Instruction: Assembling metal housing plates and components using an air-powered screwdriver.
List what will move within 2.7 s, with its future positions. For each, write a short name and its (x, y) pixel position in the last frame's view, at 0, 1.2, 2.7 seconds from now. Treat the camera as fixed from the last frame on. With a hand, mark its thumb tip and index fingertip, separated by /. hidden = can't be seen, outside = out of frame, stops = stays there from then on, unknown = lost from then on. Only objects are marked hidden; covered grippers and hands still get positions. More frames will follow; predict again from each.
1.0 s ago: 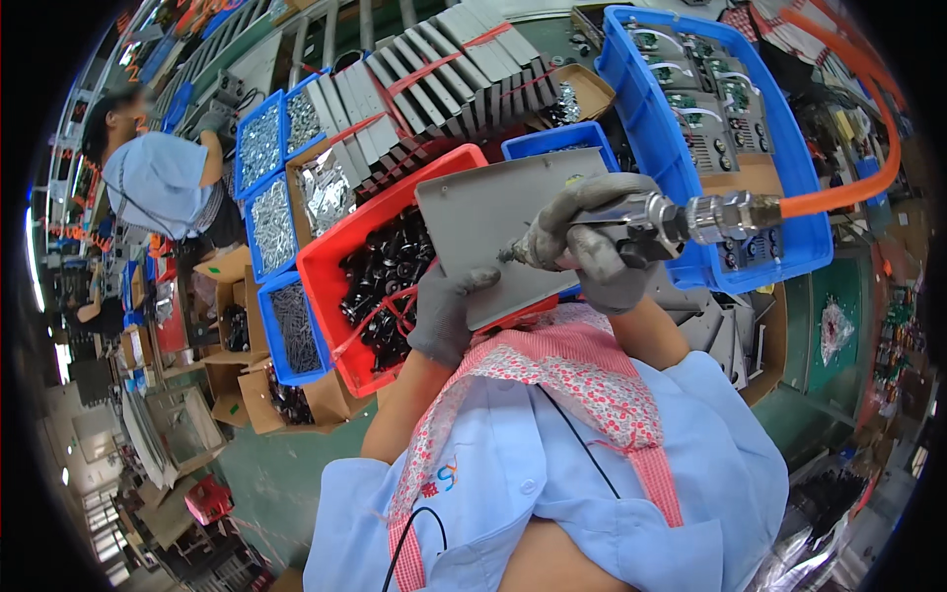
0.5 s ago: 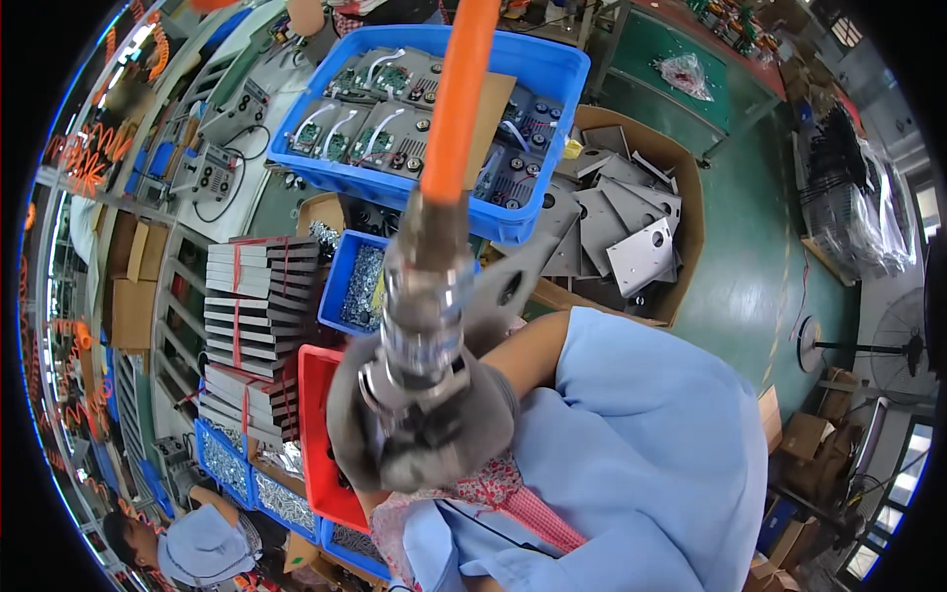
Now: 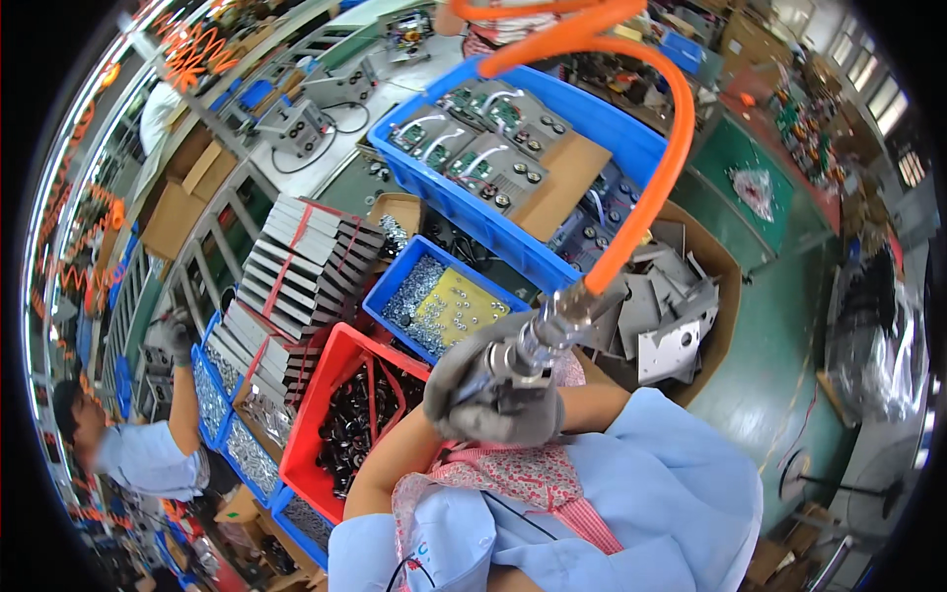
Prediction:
air screwdriver with orange hose: (513, 366) (498, 278) (445, 300)
red plastic packing strap: (377, 400) (358, 421) outside
left hand: (538, 338)/(545, 318) (327, 370)/(328, 365) outside
right hand: (458, 419)/(443, 396) (476, 300)/(473, 286) (460, 260)/(458, 255)

